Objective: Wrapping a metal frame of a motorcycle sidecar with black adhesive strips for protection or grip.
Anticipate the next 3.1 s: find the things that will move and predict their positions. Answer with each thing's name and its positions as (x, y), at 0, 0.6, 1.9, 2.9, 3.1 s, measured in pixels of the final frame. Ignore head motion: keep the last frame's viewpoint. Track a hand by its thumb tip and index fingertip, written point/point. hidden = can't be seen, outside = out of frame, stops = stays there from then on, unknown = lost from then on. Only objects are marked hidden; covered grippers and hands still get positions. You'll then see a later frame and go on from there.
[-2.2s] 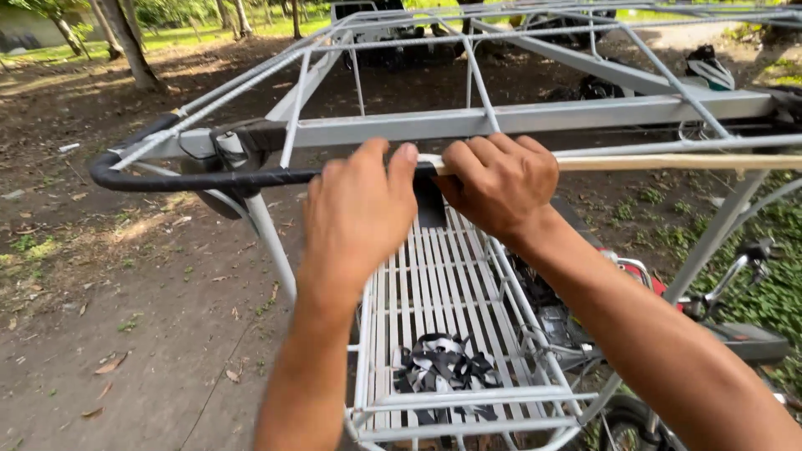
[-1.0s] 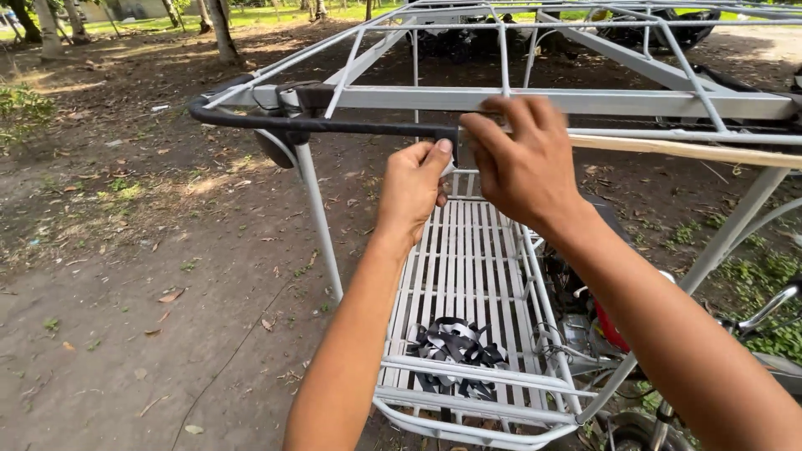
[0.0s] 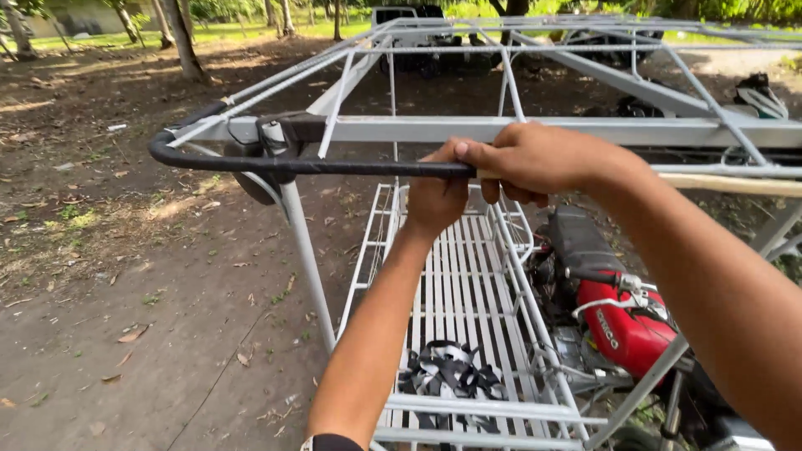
black strip with white backing: (459, 169) (494, 168) (484, 186) (479, 147) (485, 145)
left hand: (471, 146)/(478, 168) (462, 164)/(462, 178) (493, 208)/(510, 236) (467, 163)/(468, 150) (477, 157)/(482, 143)
right hand: (461, 145)/(493, 202) (495, 169)/(461, 142) (485, 156)/(504, 171) (487, 159)/(502, 157) (493, 158)/(509, 161)

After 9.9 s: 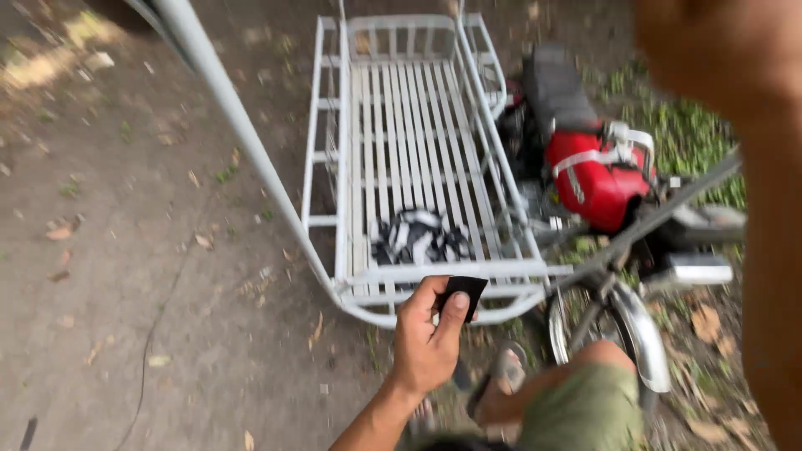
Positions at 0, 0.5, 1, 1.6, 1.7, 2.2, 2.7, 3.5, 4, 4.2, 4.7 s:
black strip with white backing: (461, 297) outside outside outside outside outside (545, 59) (596, 49) outside outside outside
left hand: (461, 297)/(466, 299) outside outside/(592, 3) outside outside outside (497, 184)/(553, 211) (587, 98)/(588, 138) outside/(550, 2) outside outside
right hand: outside/(688, 5) outside outside outside outside outside outside outside outside outside outside

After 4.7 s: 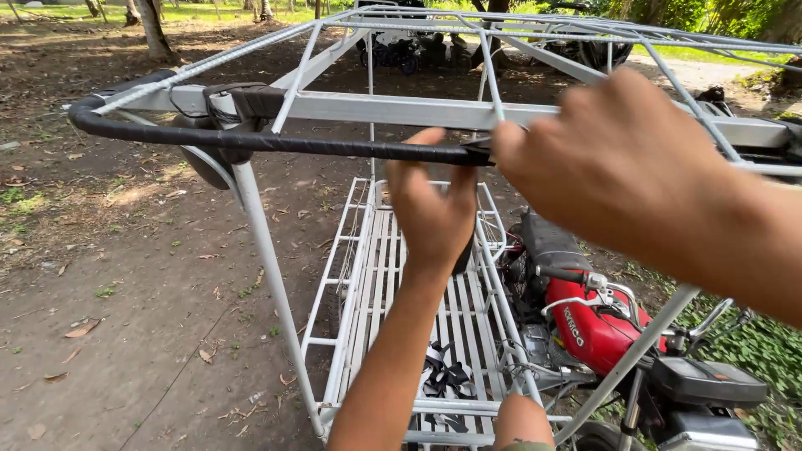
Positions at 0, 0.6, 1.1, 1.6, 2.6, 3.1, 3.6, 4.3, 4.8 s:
black strip with white backing: (476, 153) (491, 206) (491, 155) (479, 170) (506, 215) (529, 132) (525, 181) (529, 190) (507, 212)
left hand: (452, 159)/(436, 153) (488, 234)/(516, 261) (494, 148)/(489, 166) (440, 181)/(441, 181) (498, 254)/(541, 280) (536, 144)/(543, 166) (456, 179)/(507, 205) (510, 195)/(526, 197) (523, 215)/(531, 217)
right hand: (563, 154)/(562, 164) (592, 443)/(578, 399) (506, 145)/(461, 154) (596, 191)/(582, 188) (534, 177)/(551, 168) (499, 133)/(558, 187) (526, 195)/(523, 184) (473, 372)/(471, 355) (629, 171)/(641, 140)

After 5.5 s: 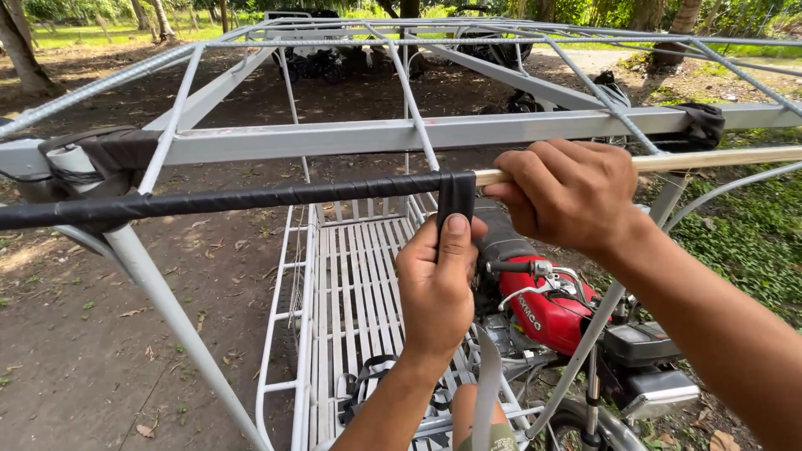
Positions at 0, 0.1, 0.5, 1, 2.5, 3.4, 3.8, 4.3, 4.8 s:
black strip with white backing: (456, 210) (459, 208) (463, 217) (468, 157) (466, 177) (490, 243) (495, 219) (486, 241) (561, 197)
left hand: (458, 219)/(490, 237) (460, 223)/(495, 247) (458, 252)/(499, 260) (499, 164)/(496, 162) (622, 316)/(576, 333) (442, 193)/(457, 196) (505, 247)/(540, 278) (462, 157)/(467, 187) (434, 197)/(477, 217)
right hand: (501, 195)/(507, 167) (494, 182)/(509, 167) (491, 177)/(515, 178) (494, 187)/(490, 196) (511, 181)/(484, 162) (507, 179)/(465, 144) (506, 180)/(476, 146) (477, 131)/(510, 208) (550, 226)/(543, 219)

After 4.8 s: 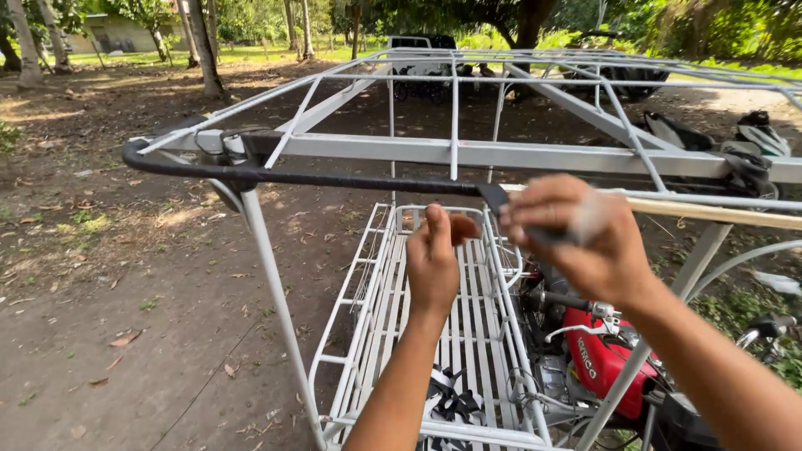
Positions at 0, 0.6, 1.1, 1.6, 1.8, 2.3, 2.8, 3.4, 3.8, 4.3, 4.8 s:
black strip with white backing: (520, 213) (489, 222) (499, 185) (507, 160) (504, 218) (502, 222) (512, 230) (523, 168) (525, 188) (512, 189) (517, 194)
left hand: (437, 202)/(478, 226) (487, 242)/(505, 281) (513, 194)/(510, 215) (497, 188)/(484, 212) (469, 208)/(504, 227) (498, 237)/(509, 276) (515, 260)/(546, 301) (529, 161)/(531, 187) (511, 201)/(508, 213) (505, 189)/(483, 188) (508, 194)/(476, 184)
right hand: (511, 234)/(502, 227) (510, 198)/(522, 170) (508, 188)/(536, 205) (489, 178)/(499, 183) (516, 240)/(516, 231) (556, 240)/(571, 197) (526, 189)/(550, 190) (521, 201)/(546, 219) (524, 202)/(549, 221) (526, 198)/(534, 192) (534, 201)/(525, 184)

